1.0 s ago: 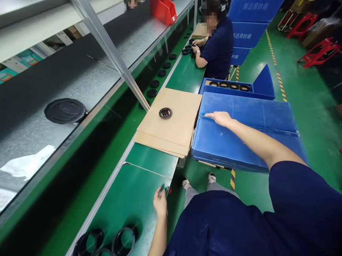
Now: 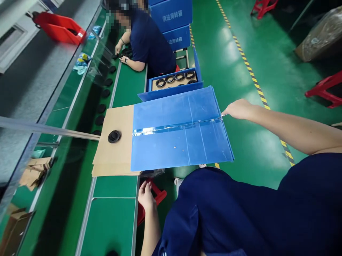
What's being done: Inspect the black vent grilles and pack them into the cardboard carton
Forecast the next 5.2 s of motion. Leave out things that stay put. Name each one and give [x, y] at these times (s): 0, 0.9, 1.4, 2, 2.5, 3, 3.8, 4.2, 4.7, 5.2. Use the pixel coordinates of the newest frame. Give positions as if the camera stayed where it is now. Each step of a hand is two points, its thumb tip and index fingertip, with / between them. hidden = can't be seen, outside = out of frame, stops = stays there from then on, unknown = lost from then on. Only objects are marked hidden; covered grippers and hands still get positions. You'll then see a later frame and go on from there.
white utility knife: [224, 115] [232, 123] [183, 124] [130, 125] [130, 120] [123, 114] [137, 124] [129, 120] [127, 126] [128, 127]
blue corrugated plastic box: [179, 129] [179, 129] [186, 129] [169, 128] [164, 130] [163, 133] [158, 137] [152, 139] [143, 145] [148, 141]
left hand: [148, 183]/[146, 182] [154, 170]/[151, 167] [141, 150]/[136, 146] [140, 148]/[139, 143] [140, 150]/[139, 144] [139, 144]/[139, 141] [141, 145]/[138, 142] [134, 144]/[136, 142] [135, 159]/[140, 155] [141, 154]/[145, 154]
right hand: [227, 112]/[222, 116] [235, 124]/[229, 121] unknown

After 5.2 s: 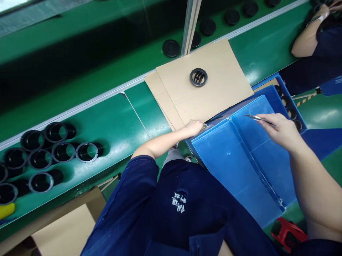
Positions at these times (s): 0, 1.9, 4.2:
white utility knife: [258, 119] [201, 133] outside
black round vent grille: [198, 78] [198, 78] outside
left hand: [203, 128]/[202, 130] [172, 146]/[173, 141] outside
right hand: [260, 122]/[252, 118] [199, 135]/[199, 132] outside

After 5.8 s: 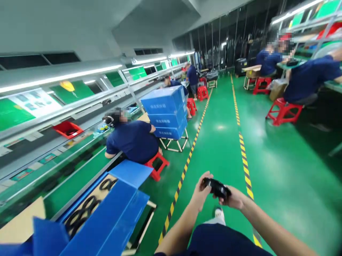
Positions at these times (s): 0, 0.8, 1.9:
black round vent grille: [216, 188] [207, 97] [189, 90]
left hand: [210, 185]/[207, 173] [204, 101]/[203, 104] [188, 91]/[188, 94]
right hand: [215, 188]/[214, 192] [212, 100]/[210, 101] [191, 93]/[190, 95]

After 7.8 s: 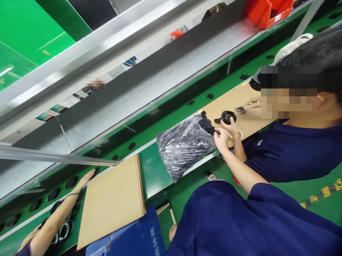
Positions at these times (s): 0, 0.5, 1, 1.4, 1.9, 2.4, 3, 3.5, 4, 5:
black round vent grille: [229, 118] [231, 204] outside hidden hidden hidden hidden hidden hidden outside

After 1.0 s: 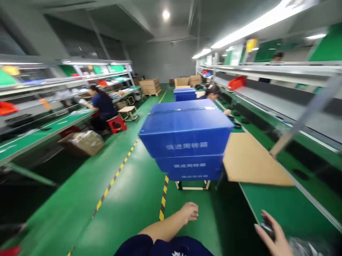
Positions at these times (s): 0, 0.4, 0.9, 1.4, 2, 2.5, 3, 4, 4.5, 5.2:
black round vent grille: [158, 227] [117, 167] [100, 140] [101, 117] [132, 97] [145, 93] [156, 88] [174, 81] [183, 80] [192, 81]
left hand: [202, 212]/[197, 211] [110, 171]/[120, 166] [91, 143]/[97, 141] [101, 119]/[96, 118] [133, 99]/[137, 99] [145, 94]/[148, 95] [156, 88]/[158, 89] [176, 82]/[176, 83] [184, 81]/[185, 82] [194, 82]/[194, 83]

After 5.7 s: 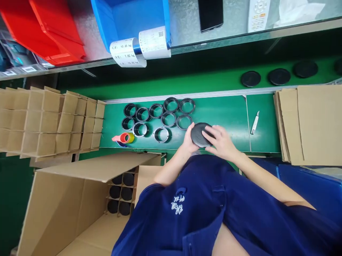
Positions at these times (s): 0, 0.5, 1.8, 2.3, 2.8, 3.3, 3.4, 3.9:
black round vent grille: [203, 134] [220, 132] [234, 125] stops
black round vent grille: [250, 79] [250, 79] hidden [211, 109] [214, 120] [209, 123] [209, 132] [206, 128]
black plastic ring: [184, 122] [184, 122] [184, 122] [184, 122] [184, 122] [184, 122] [184, 122] [195, 124]
left hand: [195, 125]/[206, 128] [198, 132]/[193, 132] [222, 122]/[218, 121] [203, 97]/[214, 94] [207, 113]/[217, 108] [202, 119]/[218, 115] [201, 123]/[215, 123] [193, 128]/[186, 125]
right hand: [208, 145]/[204, 133] [215, 142]/[219, 121] unknown

